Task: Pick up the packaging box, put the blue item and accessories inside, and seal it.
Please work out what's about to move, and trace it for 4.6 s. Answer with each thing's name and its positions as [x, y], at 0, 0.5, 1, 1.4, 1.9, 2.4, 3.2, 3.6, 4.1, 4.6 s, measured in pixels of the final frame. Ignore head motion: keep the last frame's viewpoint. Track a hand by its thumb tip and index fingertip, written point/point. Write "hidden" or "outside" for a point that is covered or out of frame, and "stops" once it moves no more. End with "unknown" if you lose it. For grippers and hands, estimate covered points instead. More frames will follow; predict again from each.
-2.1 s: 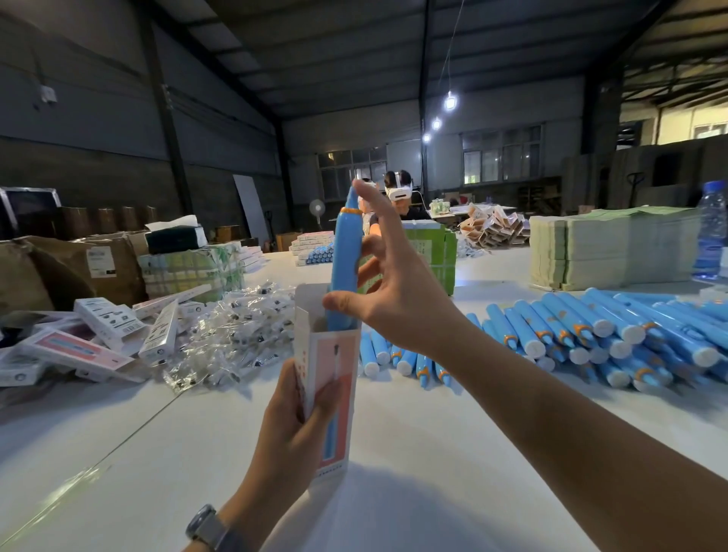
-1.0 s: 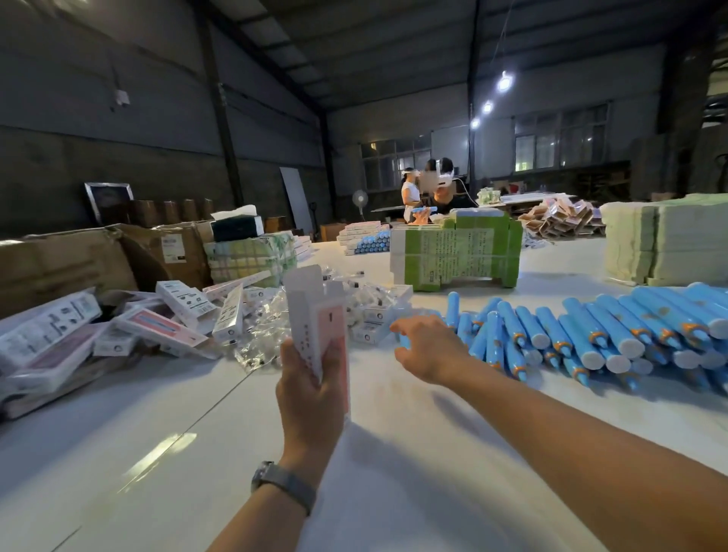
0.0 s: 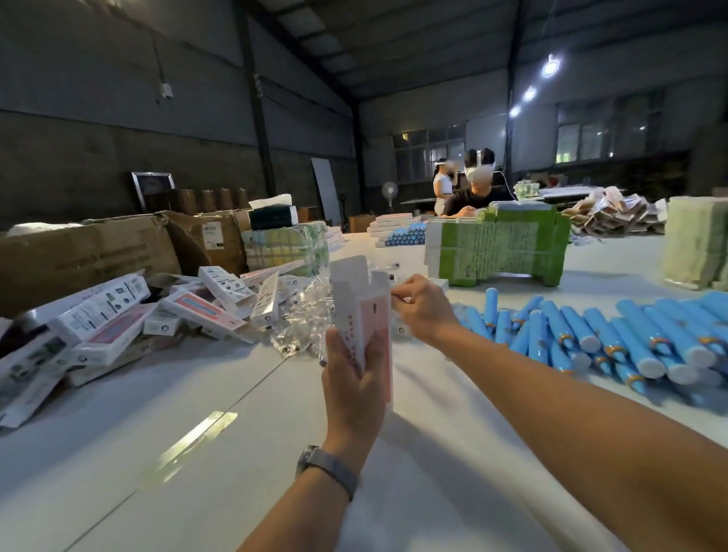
pink and white toothbrush box: [367, 336] [410, 336] [444, 349] [439, 362] [491, 394] [592, 429] [587, 444] stops
wrapped brush head: [392, 298] [443, 258] [456, 273] [454, 287] hidden hidden hidden hidden hidden hidden
left hand: [377, 331]/[360, 331] [416, 341]/[400, 344] [440, 354]/[429, 342] [438, 351]/[429, 339] [478, 362]/[469, 343] [522, 328]/[511, 288] [514, 344]/[494, 302] [514, 344]/[508, 309] [522, 346]/[507, 317] [520, 349]/[520, 305]
right hand: [385, 294]/[381, 292] [462, 212]/[445, 215] [433, 225]/[461, 225] [406, 277]/[423, 278] [472, 308]/[457, 258] [536, 335]/[561, 285] [530, 344]/[544, 265] [537, 331]/[531, 324] [539, 320]/[531, 320] [545, 310]/[537, 312]

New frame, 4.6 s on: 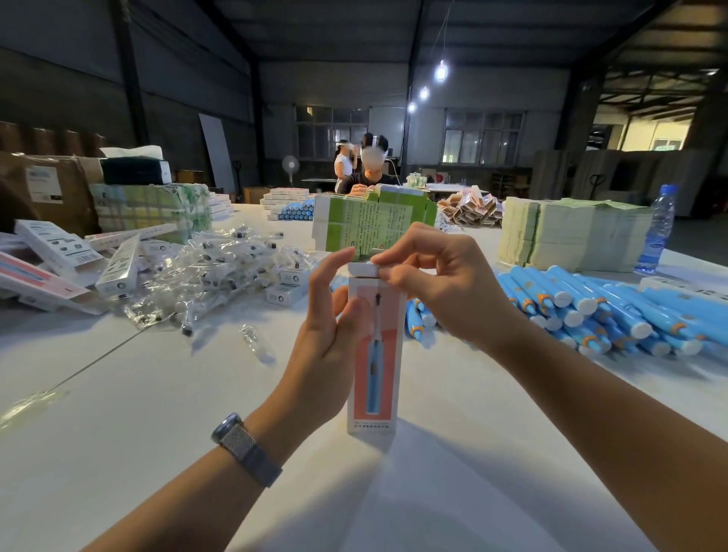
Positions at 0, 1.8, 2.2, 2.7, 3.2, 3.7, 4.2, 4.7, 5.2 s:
pink and white toothbrush box: [375, 353] outside outside hidden hidden hidden hidden hidden hidden
pink and white toothbrush box: outside outside outside outside outside outside outside outside [89, 215]
pink and white toothbrush box: [34, 280] [34, 280] [34, 280] [34, 280] [9, 269] [37, 301] outside stops
right hand: [382, 263]/[375, 264] outside [612, 315]/[600, 308] [210, 274]/[202, 269] [136, 276]/[127, 268] [160, 281]/[149, 275] [174, 307]/[155, 302] [145, 305]/[127, 298] [223, 274]/[219, 261]

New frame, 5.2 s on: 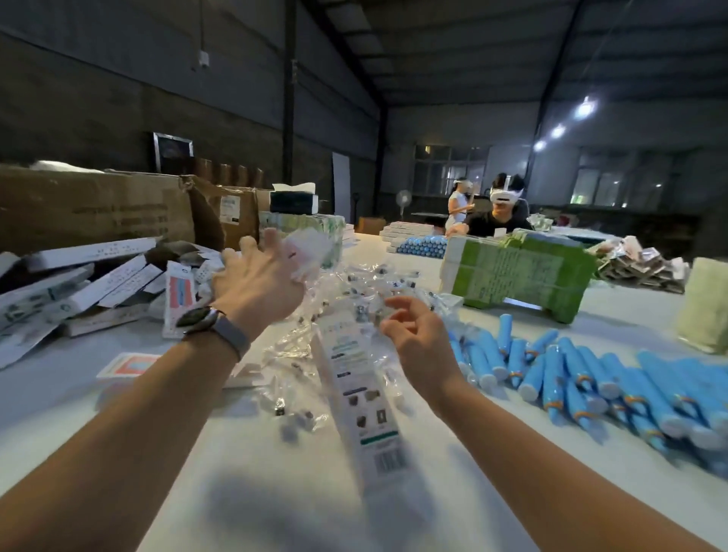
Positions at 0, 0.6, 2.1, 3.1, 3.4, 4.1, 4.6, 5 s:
pink and white toothbrush box: [298, 253] [583, 404] [492, 399] [504, 407] [430, 392] [468, 385] [517, 411] [523, 411]
blue toothbrush handle: hidden hidden [573, 251] [496, 294] hidden hidden hidden hidden
wrapped brush head: hidden hidden hidden hidden hidden hidden [505, 291] [497, 308]
left hand: [305, 277]/[283, 247] [557, 390]/[515, 338] [479, 372]/[447, 336] [486, 356]/[442, 336] [427, 319]/[399, 318] [459, 343]/[414, 335] [489, 358]/[445, 345] [491, 360]/[449, 347]
right hand: [383, 316]/[380, 303] [508, 376]/[502, 368] [623, 204]/[661, 172] [486, 276]/[513, 243] [462, 306]/[452, 294] [439, 333]/[433, 298] [498, 299]/[516, 246] [501, 288]/[519, 264]

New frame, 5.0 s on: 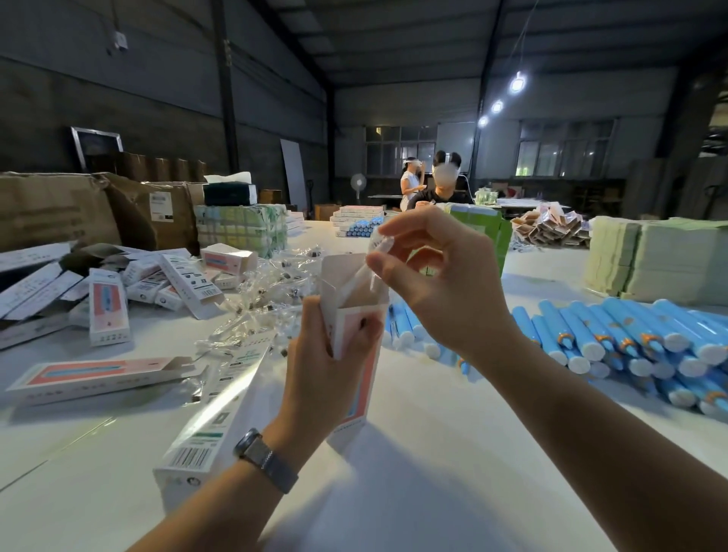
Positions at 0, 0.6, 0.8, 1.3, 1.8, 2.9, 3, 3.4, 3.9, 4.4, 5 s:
pink and white toothbrush box: [356, 347] [351, 348] [350, 350] [357, 370] [361, 371] [368, 373] stops
left hand: [374, 317]/[345, 312] [376, 318]/[340, 303] [371, 319]/[325, 285] [356, 312]/[347, 295] [357, 311]/[332, 281] [352, 306]/[356, 288] [356, 307]/[359, 285] [353, 308]/[362, 290] [353, 307]/[364, 287] [356, 309]/[367, 293] [369, 311]/[366, 286]
right hand: [369, 253]/[379, 230] [362, 290]/[363, 293] [361, 306]/[358, 302] [369, 302]/[364, 285] [371, 307]/[377, 261] [369, 289]/[361, 285] [365, 293]/[360, 291] [370, 290]/[367, 292] [368, 293]/[364, 290] [375, 297]/[370, 294] [368, 294]/[376, 299]

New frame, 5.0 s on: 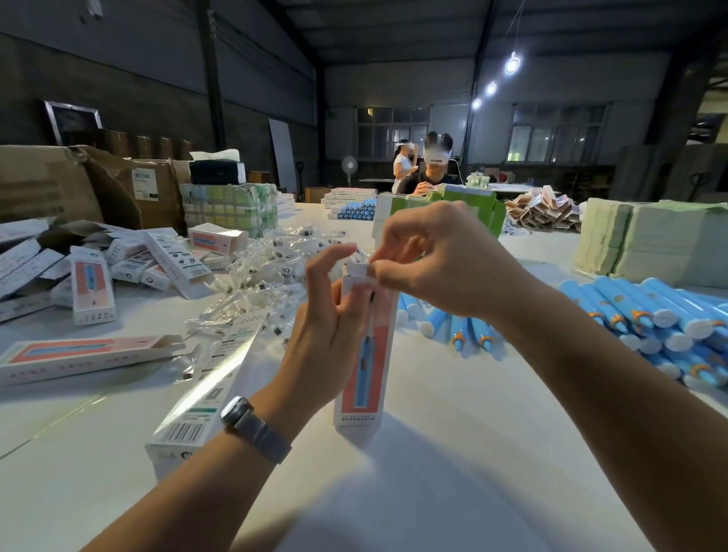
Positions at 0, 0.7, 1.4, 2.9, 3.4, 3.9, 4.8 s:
pink and white toothbrush box: [364, 347] [364, 347] [371, 346] hidden hidden outside hidden
pink and white toothbrush box: [207, 393] [207, 393] [207, 393] hidden hidden hidden [230, 346]
left hand: [366, 282]/[364, 256] [376, 292]/[360, 264] [403, 335]/[366, 264] unknown

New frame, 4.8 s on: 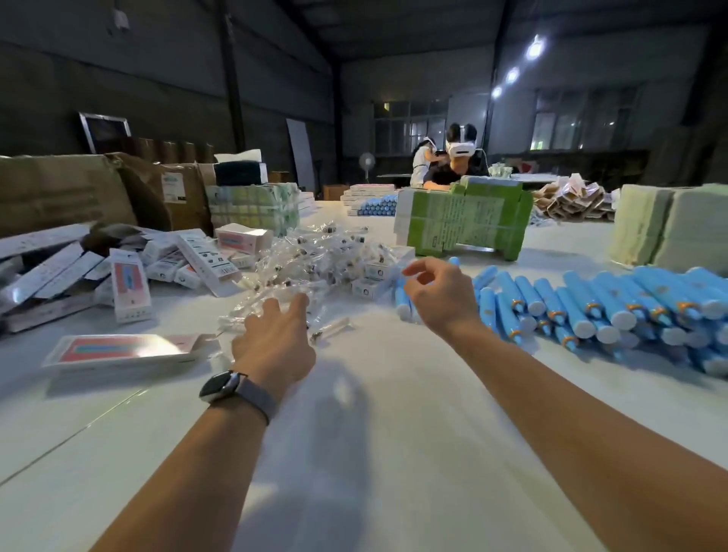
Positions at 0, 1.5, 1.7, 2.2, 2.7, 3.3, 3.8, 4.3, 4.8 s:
pink and white toothbrush box: [259, 341] [368, 340] [373, 342] [357, 336] [288, 253] [375, 301] [382, 310] [384, 331] [387, 332]
blue toothbrush handle: hidden [432, 224] [432, 157] [371, 238] hidden hidden hidden hidden hidden
wrapped brush head: [331, 330] hidden hidden hidden hidden [430, 204] [379, 245] hidden hidden
left hand: [290, 346]/[304, 301] [404, 310]/[388, 279] [404, 318]/[402, 287] [389, 298]/[383, 275] [328, 246]/[272, 229] [420, 306]/[371, 271] [416, 309]/[380, 267] [389, 274]/[383, 266] [371, 271]/[356, 235]
right hand: [411, 280]/[402, 273] [414, 227]/[444, 205] [407, 178]/[465, 98] [372, 217]/[375, 214] [326, 344]/[309, 325] [436, 185]/[443, 152] [379, 237]/[377, 228] [395, 257]/[377, 248] [392, 266]/[388, 236]

